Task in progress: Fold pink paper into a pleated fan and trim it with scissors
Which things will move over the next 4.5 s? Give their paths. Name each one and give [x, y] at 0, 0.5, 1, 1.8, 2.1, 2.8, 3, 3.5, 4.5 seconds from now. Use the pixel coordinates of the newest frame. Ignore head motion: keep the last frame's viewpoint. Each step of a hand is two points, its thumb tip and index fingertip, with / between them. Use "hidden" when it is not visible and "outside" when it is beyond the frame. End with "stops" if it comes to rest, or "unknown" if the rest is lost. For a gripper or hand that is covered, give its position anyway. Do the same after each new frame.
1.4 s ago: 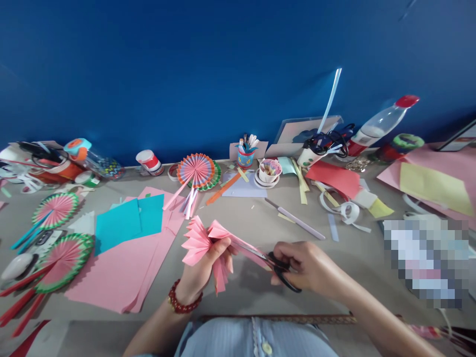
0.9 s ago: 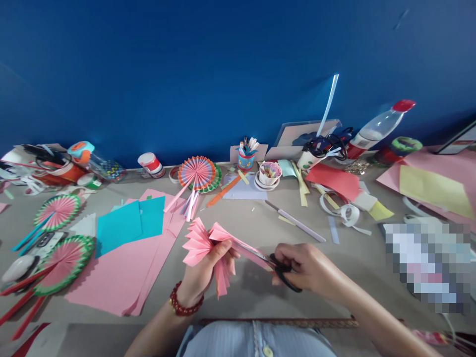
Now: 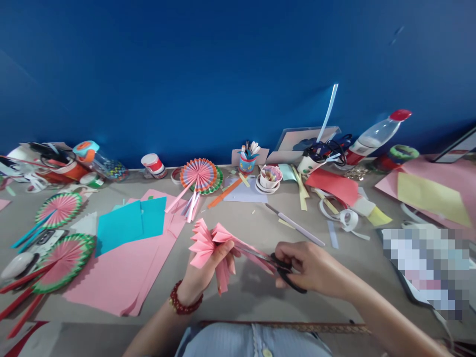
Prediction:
black-handled scissors: [276, 265] [273, 260] [273, 261] [273, 260] [271, 261] [270, 261] [270, 262] [270, 261] [267, 259]
left hand: [231, 239]/[233, 253] [230, 239]/[233, 251] [231, 240]/[234, 253] [225, 232]/[228, 241] [225, 234]/[229, 243] [228, 238]/[231, 246] stops
right hand: [276, 279]/[288, 270] [273, 273]/[288, 267] [274, 272]/[290, 266] [276, 269]/[287, 268] [270, 273]/[283, 266] [267, 277]/[284, 267] [266, 278]/[285, 267] [266, 274]/[285, 266] [265, 272]/[281, 264]

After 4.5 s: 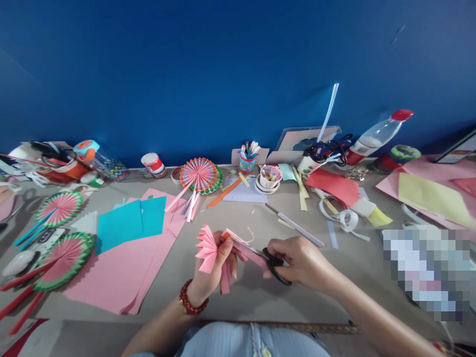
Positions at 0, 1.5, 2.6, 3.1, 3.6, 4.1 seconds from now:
pink pleated paper fan: [224, 247] [225, 248] [229, 247] [228, 246] [230, 244] [233, 243]
black-handled scissors: [266, 259] [259, 254] [259, 256] [258, 255] [269, 230] [266, 237]
right hand: [263, 272]/[279, 264] [256, 265]/[272, 260] [255, 271]/[269, 260] [255, 268]/[270, 258] [267, 236]/[278, 235] [272, 242]/[272, 239]

